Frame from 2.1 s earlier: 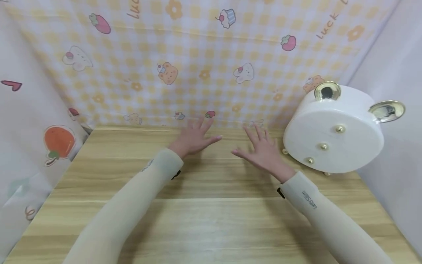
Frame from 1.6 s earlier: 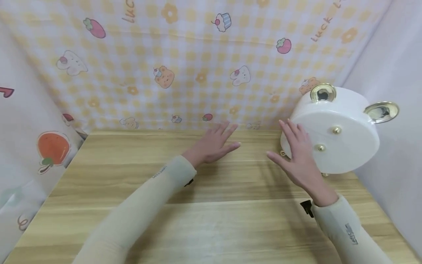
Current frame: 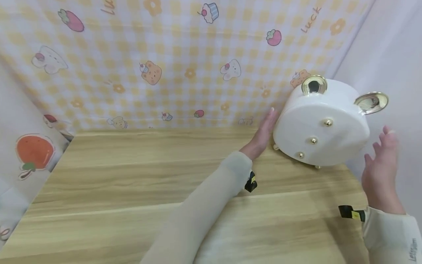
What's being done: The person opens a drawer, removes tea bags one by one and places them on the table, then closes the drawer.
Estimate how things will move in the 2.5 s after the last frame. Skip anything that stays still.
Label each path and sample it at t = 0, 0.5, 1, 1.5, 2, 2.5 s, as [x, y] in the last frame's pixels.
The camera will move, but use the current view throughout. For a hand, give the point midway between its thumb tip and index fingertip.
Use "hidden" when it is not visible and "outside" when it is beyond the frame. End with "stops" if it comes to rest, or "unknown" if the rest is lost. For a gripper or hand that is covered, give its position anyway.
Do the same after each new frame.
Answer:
white round drawer organizer with gold ears: [322, 123] [322, 123] [323, 123] [322, 123] [317, 126] [304, 128]
white arched drawer with gold knob: [328, 122] [328, 122] [328, 123] [326, 123] [320, 128] [310, 133]
white rectangular drawer with gold knob: [313, 141] [313, 141] [313, 141] [312, 141] [306, 146] [297, 152]
left hand: [272, 109] [276, 111] [280, 112] [279, 115] [273, 123] [261, 131]

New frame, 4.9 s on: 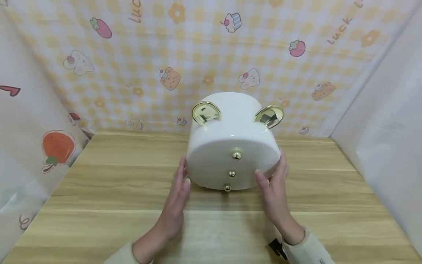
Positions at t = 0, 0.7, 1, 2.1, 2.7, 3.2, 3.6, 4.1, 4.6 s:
white round drawer organizer with gold ears: [232, 142] [229, 139] [226, 137] [220, 127] [218, 123] stops
white arched drawer with gold knob: [237, 155] [232, 149] [229, 146] [222, 131] [221, 126] stops
white rectangular drawer with gold knob: [232, 174] [228, 169] [225, 167] [219, 152] [217, 146] stops
left hand: [182, 168] [179, 163] [177, 157] [178, 138] [180, 134] [180, 132] [180, 131] [180, 132] [177, 120]
right hand: [266, 157] [262, 152] [261, 149] [250, 133] [246, 130] [244, 129] [245, 130] [248, 130] [257, 138]

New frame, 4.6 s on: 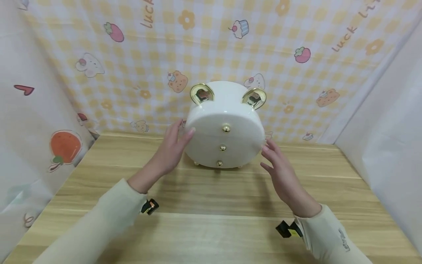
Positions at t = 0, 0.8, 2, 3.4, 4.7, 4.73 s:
white arched drawer with gold knob: [226, 128] [226, 128] [225, 126] [225, 135] [225, 152] [225, 152]
left hand: [185, 122] [201, 108] [214, 102] stops
right hand: [263, 142] [233, 158] [217, 127] [221, 140] [222, 167] [222, 167]

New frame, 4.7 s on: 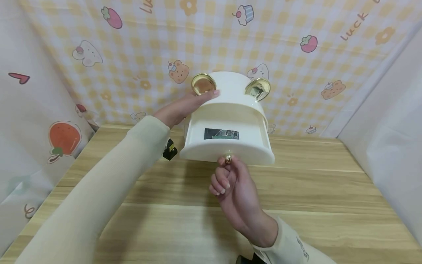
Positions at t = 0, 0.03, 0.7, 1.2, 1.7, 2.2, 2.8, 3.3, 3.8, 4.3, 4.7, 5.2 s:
black and green tea bag packet: [222, 135] [222, 135] [222, 135] [222, 135] [222, 135] [221, 135] [221, 135] [223, 133] [238, 125] [265, 115] [288, 107] [304, 135]
left hand: [216, 97] [216, 97] [216, 97] [217, 94] [217, 94] [217, 93] [217, 93] [217, 94] [217, 91] [215, 88] [217, 91] [217, 92]
right hand: [224, 160] [224, 160] [209, 198] [242, 142] [234, 136] [226, 133] [228, 136] [226, 135] [243, 122] [276, 109] [304, 105] [310, 128]

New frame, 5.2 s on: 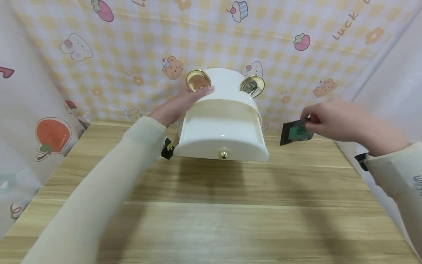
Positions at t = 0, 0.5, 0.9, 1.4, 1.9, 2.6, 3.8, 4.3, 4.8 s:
black and green tea bag packet: [297, 132] [290, 160] [285, 178] [279, 179] [277, 177] [276, 170] stops
right hand: [303, 125] [293, 151] [280, 167] [274, 170] [268, 165] [221, 192] [213, 158] [213, 153] [216, 145]

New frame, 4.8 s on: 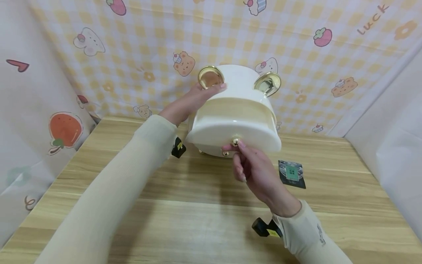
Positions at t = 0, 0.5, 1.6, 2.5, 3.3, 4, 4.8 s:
white arched drawer with gold knob: [234, 133] [233, 128] [234, 117] stops
right hand: [228, 145] [227, 137] [228, 121] [230, 126] [233, 134] [226, 137] [226, 137]

